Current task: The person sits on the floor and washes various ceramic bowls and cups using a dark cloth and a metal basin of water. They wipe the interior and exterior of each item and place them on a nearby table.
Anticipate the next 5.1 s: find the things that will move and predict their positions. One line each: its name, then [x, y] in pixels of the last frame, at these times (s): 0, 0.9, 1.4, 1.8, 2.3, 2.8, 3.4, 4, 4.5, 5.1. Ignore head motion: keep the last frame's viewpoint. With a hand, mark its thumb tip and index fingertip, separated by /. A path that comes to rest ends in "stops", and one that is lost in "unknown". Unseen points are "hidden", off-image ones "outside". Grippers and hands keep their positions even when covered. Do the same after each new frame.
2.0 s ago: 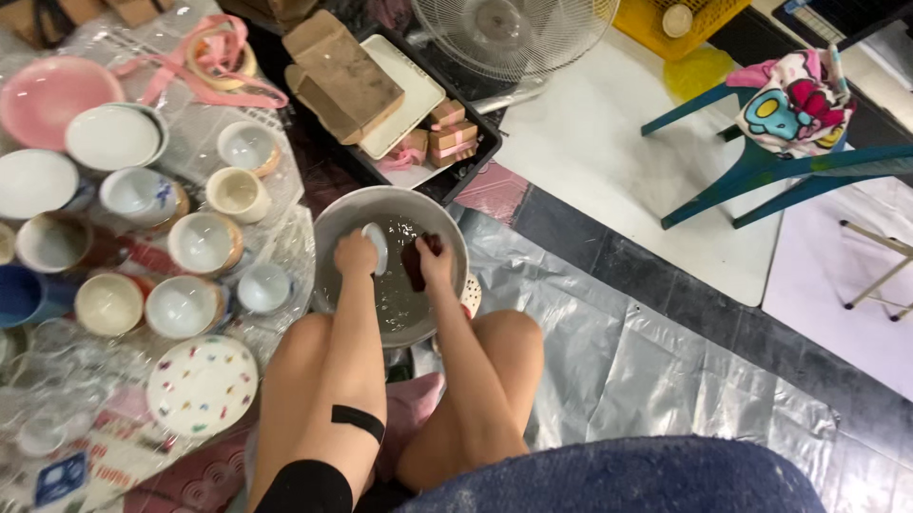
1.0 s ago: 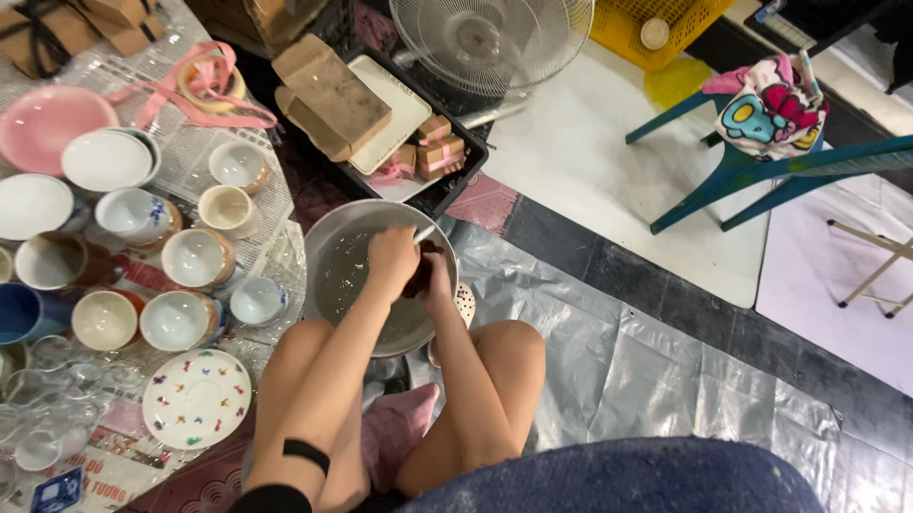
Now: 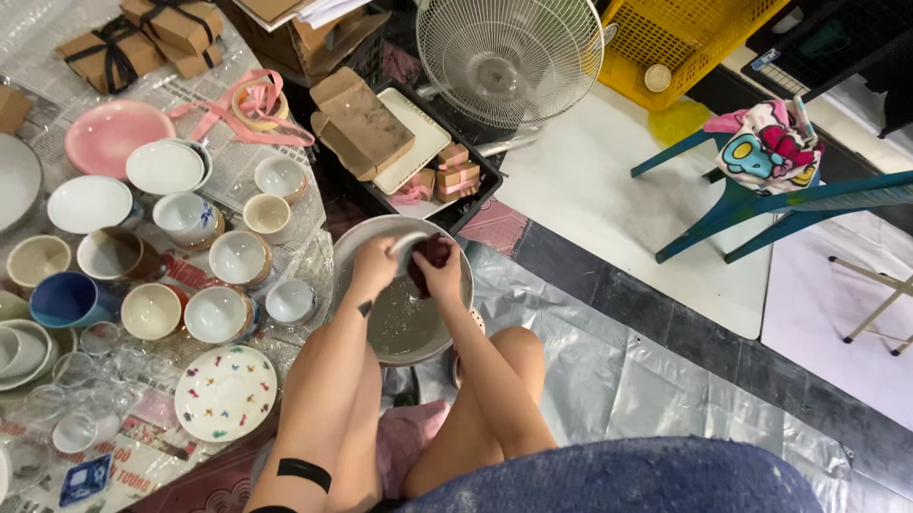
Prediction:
dark maroon cloth: [428, 261] [436, 256] [431, 270] [432, 250] [429, 268] [410, 261] [391, 259] [407, 259] [412, 297] [419, 281]
small shallow white dish: [408, 244] [413, 248] [421, 234] [406, 260] [400, 240] [247, 167] [232, 136] [234, 152] stops
small orange-patterned teacup: [281, 180] [281, 180] [281, 180] [281, 180] [281, 180] [281, 180] [281, 180] [281, 180] [248, 151] [377, 223]
left hand: [396, 250]/[401, 240] [392, 251]/[393, 245] [409, 236]/[401, 237] [397, 254]/[398, 256] [396, 239]/[388, 238] [246, 184]/[250, 193] [237, 159]/[245, 164] [266, 183]/[244, 193] [229, 152]/[206, 143] [359, 227]/[359, 208]
right hand: [415, 253]/[441, 237] [423, 253]/[438, 240] [439, 238]/[441, 242] [426, 255]/[426, 237] [425, 245]/[436, 244] [398, 260]/[414, 244] [377, 264]/[388, 245] [395, 261]/[407, 243] [411, 304]/[417, 281] [412, 272]/[425, 259]

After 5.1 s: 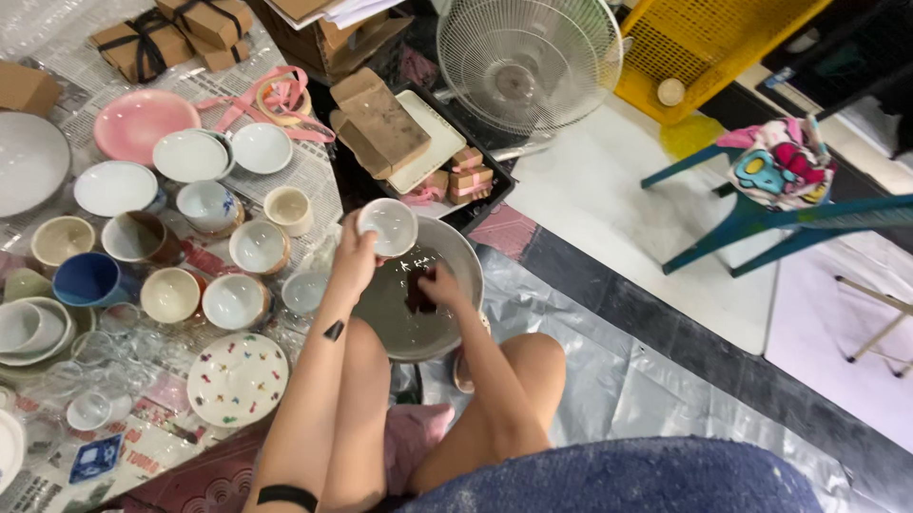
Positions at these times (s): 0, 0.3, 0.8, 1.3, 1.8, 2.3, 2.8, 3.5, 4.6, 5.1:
dark maroon cloth: [421, 288] [446, 238] [407, 258] [437, 285] [423, 283] [425, 277] [428, 285] [433, 299] [440, 294] [431, 297]
small orange-patterned teacup: [387, 228] [398, 250] [415, 253] [434, 256] [420, 262] [421, 256] [426, 253] [430, 274] [426, 278] [427, 263]
left hand: [368, 231]/[368, 212] [389, 235]/[380, 230] [392, 250]/[378, 237] [428, 272]/[427, 245] [405, 271]/[414, 245] [404, 265]/[407, 251] [411, 271]/[411, 241] [414, 266]/[426, 250] [446, 287]/[425, 259] [441, 269]/[418, 248]
right hand: [415, 278]/[428, 266] [448, 241]/[456, 220] [417, 276]/[421, 246] [430, 267]/[435, 256] [428, 273]/[427, 248] [433, 273]/[434, 248] [437, 266]/[442, 249] [449, 248]/[433, 253] [440, 255]/[433, 253] [458, 249]/[447, 255]

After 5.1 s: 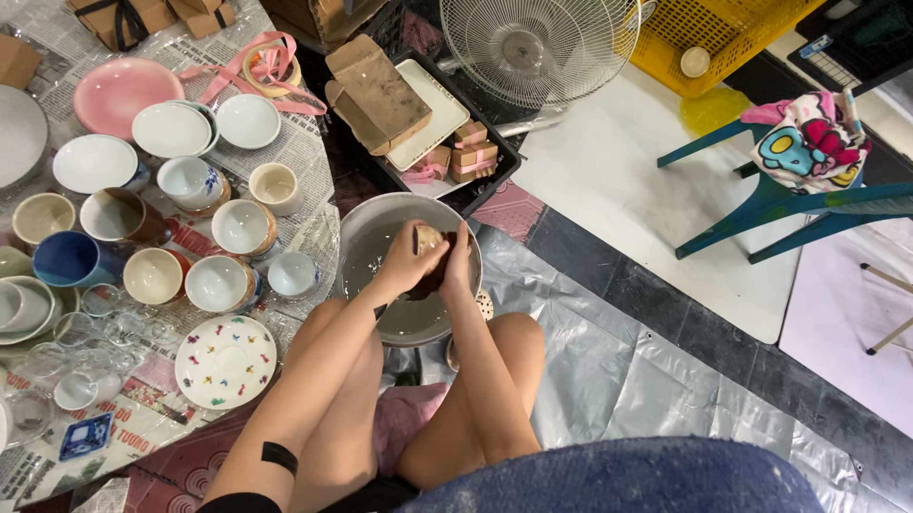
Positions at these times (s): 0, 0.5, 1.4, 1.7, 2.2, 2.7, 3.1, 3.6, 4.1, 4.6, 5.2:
dark maroon cloth: [434, 274] [438, 255] [402, 238] [401, 235] [398, 243] [405, 247] [415, 259] [431, 301] [408, 296] [443, 236] [427, 238]
small orange-patterned teacup: [427, 239] [424, 239] [313, 148] [308, 149] [286, 152] stops
cream cylindrical cup: [275, 188] [275, 188] [275, 188] [275, 188] [276, 186] [277, 184] [353, 171] [392, 227] [403, 220] [393, 241] [395, 234]
left hand: [444, 245]/[420, 222] [436, 244]/[418, 221] [325, 173]/[307, 128] [325, 176]/[300, 137] [309, 209]/[255, 163] [290, 208]/[255, 165] [372, 203]/[337, 150] [416, 238]/[376, 225] [396, 202]/[401, 210] [392, 218]/[403, 226] [392, 215]/[408, 222]
right hand: [463, 225]/[451, 231] [445, 228]/[439, 233] [395, 230]/[409, 221] [391, 232]/[407, 222] [387, 241]/[404, 226] [393, 243]/[408, 231] [424, 227]/[446, 221] [418, 300]/[423, 300] [413, 251]/[417, 256] [441, 233]/[455, 214] [426, 229]/[437, 212]

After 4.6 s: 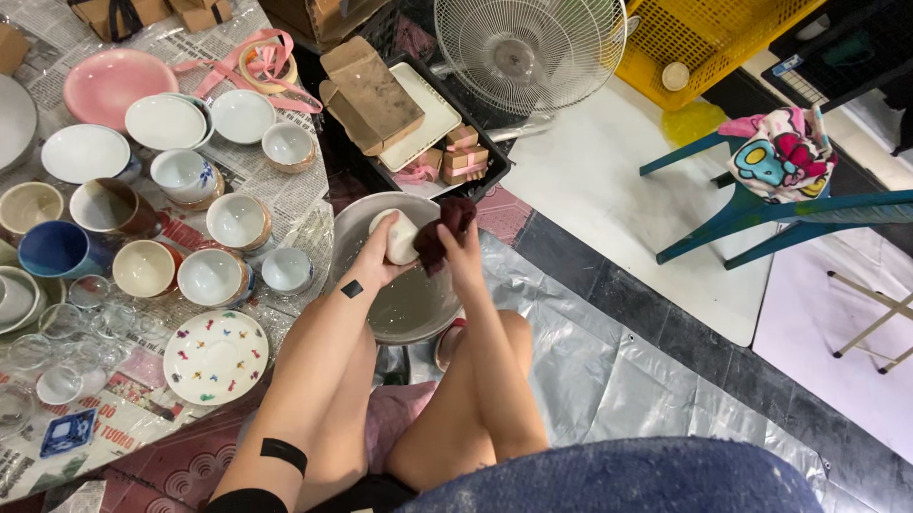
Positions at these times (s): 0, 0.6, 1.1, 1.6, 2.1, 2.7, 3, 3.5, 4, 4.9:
dark maroon cloth: [444, 232] [428, 234] [436, 231] [425, 247] [447, 241] [441, 249] [447, 264] [434, 257] [406, 271] [393, 233]
cream cylindrical cup: [395, 235] [397, 230] [404, 229] [394, 227] [401, 239] [408, 251] [400, 236] [408, 239] [393, 229] hidden
left hand: [392, 214]/[402, 222] [393, 210]/[408, 218] [404, 211]/[410, 223] [394, 207]/[395, 219] [383, 276]/[362, 260] [425, 257]/[398, 239] [423, 242]/[387, 223] [409, 267]/[407, 218] [376, 239]/[402, 209] [390, 265]/[381, 231]
right hand: [442, 229]/[455, 210] [427, 225]/[438, 208] [428, 229]/[438, 223] [424, 239]/[431, 227] [446, 230]/[460, 221] [442, 246]/[456, 233] [448, 257]/[463, 244] [433, 247]/[448, 236] [415, 251]/[429, 240] [424, 229]/[427, 214]

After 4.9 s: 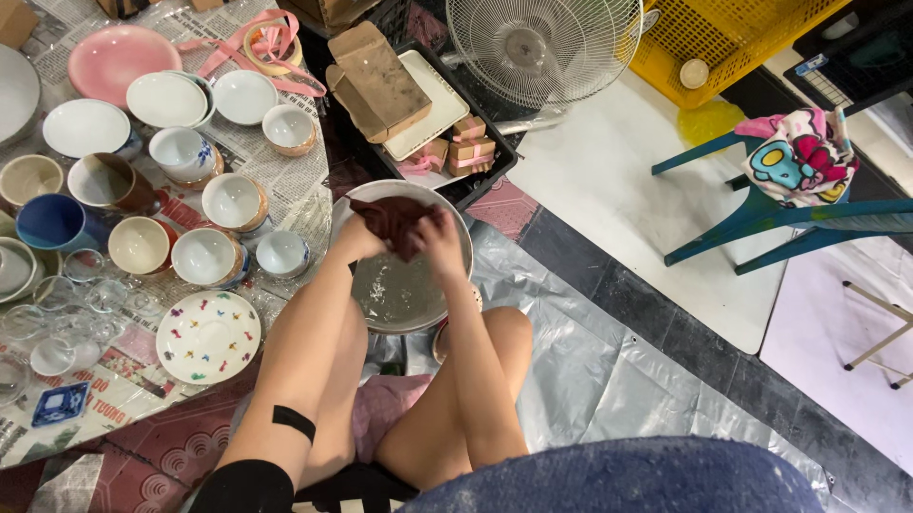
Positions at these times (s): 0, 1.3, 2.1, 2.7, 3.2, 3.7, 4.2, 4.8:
dark maroon cloth: [394, 224] [429, 239] [444, 224] [422, 258] [418, 276] [423, 244] [409, 269] [415, 227]
cream cylindrical cup: hidden [417, 239] [409, 215] [414, 237] [417, 244] [406, 209] [410, 221] [391, 218]
left hand: [390, 256]/[382, 222] [403, 257]/[424, 213] [416, 240]/[402, 190] [403, 258]/[420, 217] [405, 260]/[427, 218] [425, 231]/[406, 190] [425, 230]/[403, 200] [385, 195]/[400, 207]
right hand: [425, 220]/[428, 206] [428, 246]/[422, 233] [447, 219]/[449, 208] [417, 235]/[428, 207] [419, 235]/[425, 218] [448, 218]/[429, 213] [440, 221]/[432, 234] [409, 231]/[412, 213]

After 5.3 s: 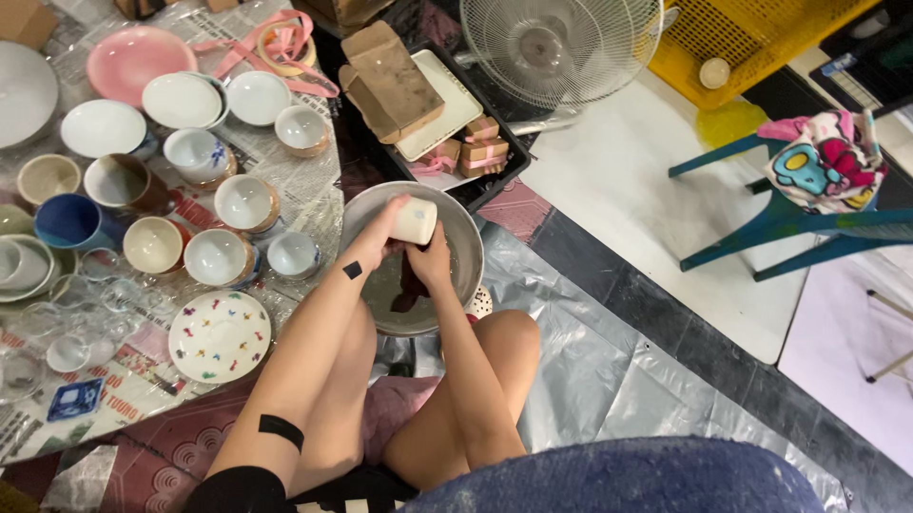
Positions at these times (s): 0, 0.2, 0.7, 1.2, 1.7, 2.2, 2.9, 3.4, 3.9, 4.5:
dark maroon cloth: [411, 282] [415, 261] [434, 280] [429, 275] [419, 264] [416, 263] [415, 257] [454, 248] [436, 252] [453, 264]
cream cylindrical cup: [414, 221] [406, 215] [427, 227] [367, 190] [309, 177] [299, 178] stops
orange-patterned cup with white interior: [245, 204] [245, 204] [245, 204] [245, 204] [245, 204] [273, 198] [316, 190] [392, 238] [403, 242] [415, 246]
left hand: [399, 193]/[414, 206] [386, 193]/[407, 220] [398, 201]/[412, 227] [384, 199]/[346, 170] [327, 195]/[290, 152] [288, 227]/[245, 166] [301, 168]/[315, 163] [409, 226]/[376, 236] [396, 267]/[381, 252] [432, 262]/[403, 231]
right hand: [407, 238]/[425, 215] [399, 238]/[427, 205] [406, 235]/[445, 211] [409, 251]/[442, 221] [421, 261]/[433, 230] [425, 247]/[429, 239] [436, 223]/[441, 223] [456, 233]/[466, 225] [434, 252]/[440, 238] [453, 251]/[463, 238]

